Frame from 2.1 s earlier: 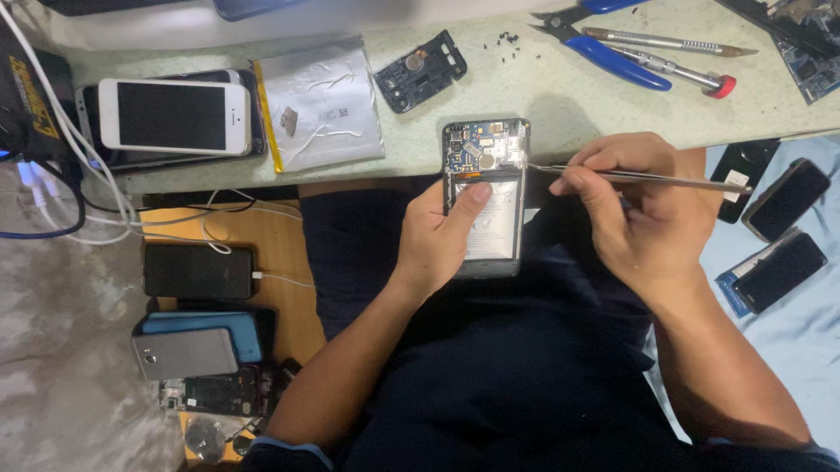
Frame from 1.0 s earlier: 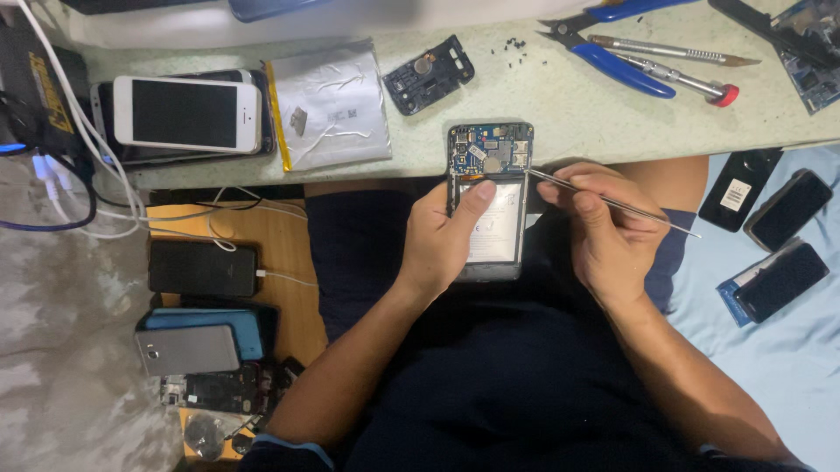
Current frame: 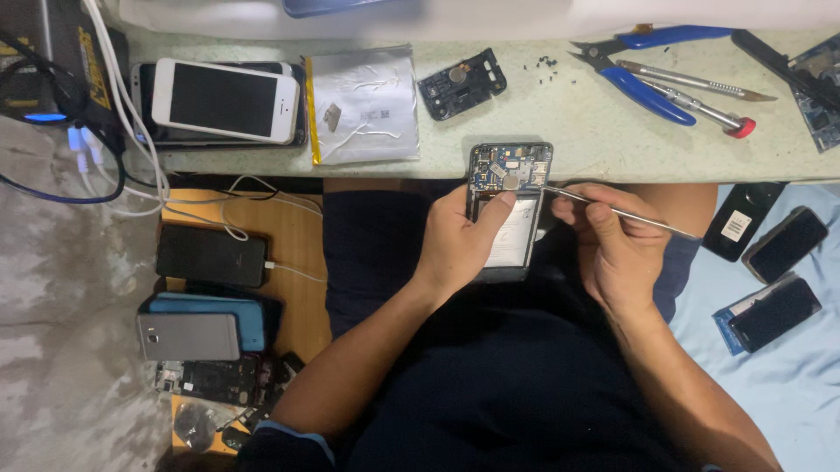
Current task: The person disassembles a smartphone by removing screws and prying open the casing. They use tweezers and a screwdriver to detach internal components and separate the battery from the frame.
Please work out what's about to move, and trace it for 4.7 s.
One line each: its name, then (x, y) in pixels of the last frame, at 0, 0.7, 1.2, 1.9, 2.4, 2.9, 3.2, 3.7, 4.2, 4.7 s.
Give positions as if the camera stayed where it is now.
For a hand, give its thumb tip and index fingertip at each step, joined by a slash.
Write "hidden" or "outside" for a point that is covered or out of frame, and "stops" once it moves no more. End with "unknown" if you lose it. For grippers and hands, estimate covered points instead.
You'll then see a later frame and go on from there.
silver metal tweezers: (621, 214) (641, 214) (565, 159) (586, 158) (588, 154) (593, 138) (596, 128) (600, 135) (597, 132) (606, 135)
right hand: (598, 210)/(590, 191) (615, 197)/(606, 191) (536, 176)/(546, 142) (545, 163)/(555, 164) (546, 164)/(557, 163) (563, 150)/(565, 155) (596, 147)/(606, 136) (602, 143)/(596, 138) (592, 155)/(586, 147) (521, 210)/(495, 182)

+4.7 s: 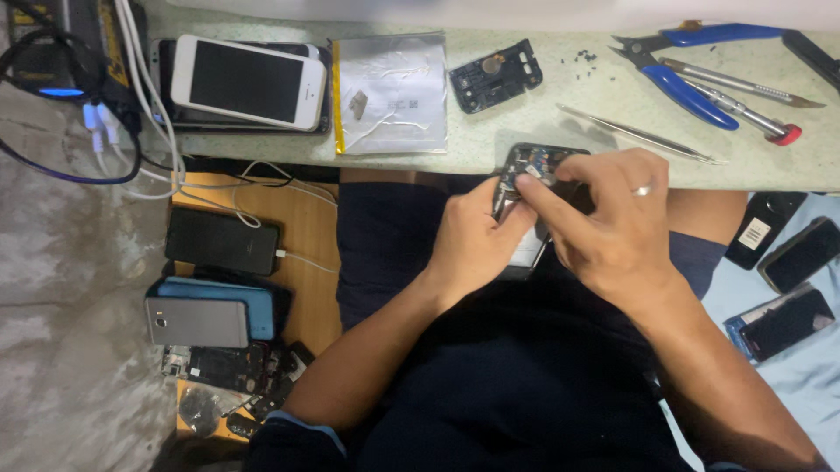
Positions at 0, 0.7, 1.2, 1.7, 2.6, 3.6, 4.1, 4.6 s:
opened smartphone with battery: (533, 212) (516, 215) (524, 215) (525, 204) (516, 215) (524, 215) (519, 214) (510, 215)
red-capped precision screwdriver: (738, 110) (738, 110) (755, 97) (706, 144) (547, 296) (556, 197) (525, 160) hidden
blue phone motherboard: (541, 168) (527, 168) (536, 167) (535, 164) (526, 165) (533, 169) (516, 159) (496, 160)
left hand: (534, 200)/(526, 191) (525, 197)/(530, 193) (527, 199)/(527, 201) (530, 194)/(533, 195) (521, 194)/(519, 205) (528, 197)/(526, 199) (530, 185)/(530, 203) (518, 179)/(529, 194)
right hand: (540, 206)/(518, 177) (804, 115)/(797, 94) (802, 133)/(791, 131) (546, 337)/(527, 345) (547, 298)/(543, 287) (575, 209)/(586, 199) (550, 182)/(561, 149) (515, 156)/(509, 132)

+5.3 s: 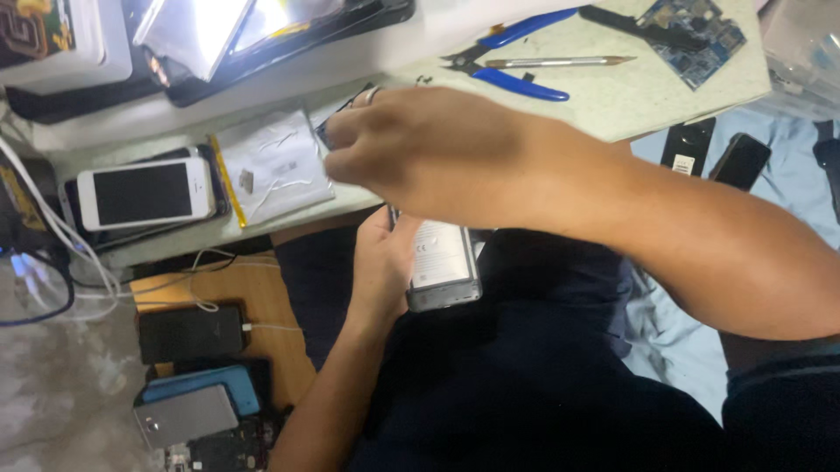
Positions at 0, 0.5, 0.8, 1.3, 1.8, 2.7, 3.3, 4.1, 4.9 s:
red-capped precision screwdriver: hidden hidden hidden hidden hidden (479, 123) (463, 153) (440, 193) (460, 190)
left hand: (418, 201)/(438, 209) (418, 200)/(437, 206) (418, 206)/(433, 207) (423, 204)/(437, 206) (422, 205)/(439, 206) (420, 211)/(437, 210) (419, 210)/(437, 209) (436, 221)/(440, 211) (437, 221)/(440, 212)
right hand: (373, 184)/(357, 168) (389, 184)/(380, 166) (386, 185)/(384, 161) (383, 187)/(370, 168) (419, 183)/(408, 172) (481, 130)/(466, 107) (485, 123)/(465, 98) (432, 207)/(424, 171) (445, 196)/(445, 173)

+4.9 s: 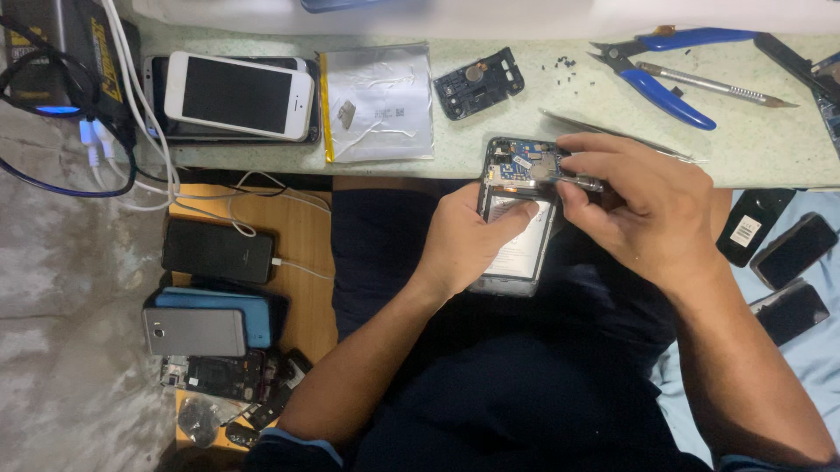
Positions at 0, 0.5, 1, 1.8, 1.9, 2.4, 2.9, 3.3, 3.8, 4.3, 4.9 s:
red-capped precision screwdriver: (584, 185) (579, 234) (639, 155) (645, 121) (649, 120) (780, 112) (716, 13) (665, 119) (598, 163) (586, 156) (639, 146)
blue phone motherboard: (526, 163) (536, 166) (545, 135) (555, 125) (557, 125) (611, 74) (649, 10) (661, 12) stops
right hand: (562, 187)/(574, 162) (568, 209)/(565, 178) (586, 127)/(592, 126) (571, 129)/(577, 123) (573, 130)/(578, 124) (639, 92)/(655, 87) (698, 8)/(694, 6) (605, 117)/(598, 105) (545, 165)/(550, 146) (549, 162)/(549, 146) (575, 163)/(577, 130)

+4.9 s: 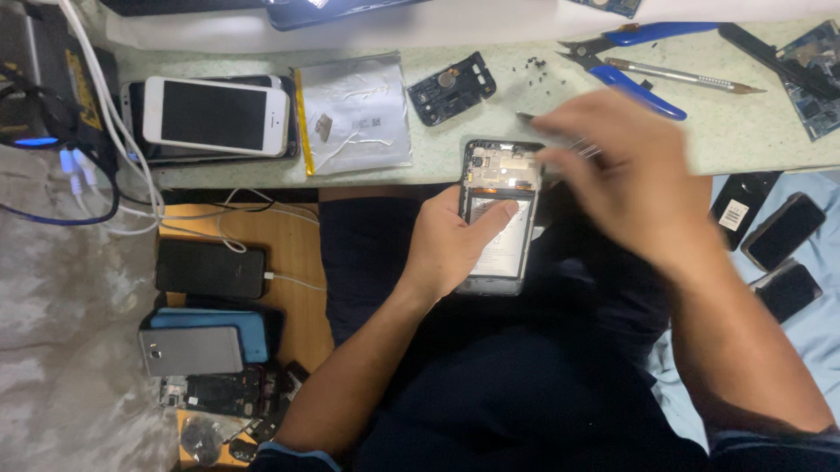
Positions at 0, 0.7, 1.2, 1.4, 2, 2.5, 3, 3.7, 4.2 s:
silver metal tweezers: (528, 118) (528, 118) (593, 130) (589, 132) (648, 161) (646, 199) (623, 223) (650, 164) (631, 180)
red-capped precision screwdriver: (580, 146) (642, 116) (653, 120) stops
right hand: (548, 160)/(547, 128) (643, 131)/(647, 110) (609, 160)/(619, 139) (611, 140)/(618, 132) (589, 170)/(603, 159) (571, 195)/(579, 180) (555, 191)/(575, 177) (576, 158)/(589, 147) (558, 172)/(563, 160)

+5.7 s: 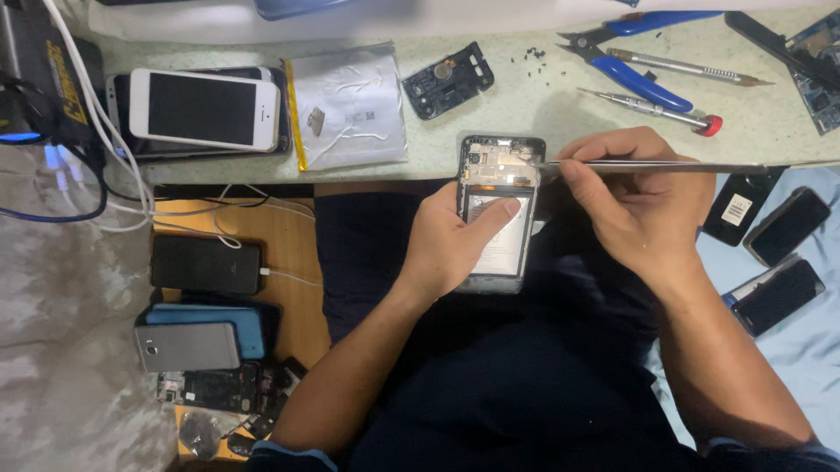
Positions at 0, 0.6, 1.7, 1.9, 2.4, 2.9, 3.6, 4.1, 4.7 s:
opened smartphone with battery: (497, 214) (500, 216) (498, 216) (495, 215) (467, 222) (454, 223) (478, 224) (495, 224) (492, 227)
silver metal tweezers: (656, 167) (655, 131) (620, 204) (625, 171) (703, 179) (701, 112) (700, 40) (674, 35) (674, 35)
silver craft knife: (688, 68) (688, 68) (688, 68) (688, 68) (688, 68) (688, 68) (688, 68) (672, 66) (670, 98)
left hand: (513, 205)/(516, 191) (515, 207)/(518, 195) (515, 205)/(518, 189) (514, 203)/(516, 188) (475, 207)/(482, 195) (459, 206)/(468, 193) (485, 201)/(490, 183) (499, 199)/(504, 185) (500, 199)/(505, 187)
right hand: (567, 158)/(585, 156) (563, 145)/(572, 140) (554, 169)/(555, 171) (561, 159)/(570, 156) (629, 250)/(606, 261) outside (756, 71)/(749, 64) (707, 109)/(707, 86) (702, 110)/(700, 98)

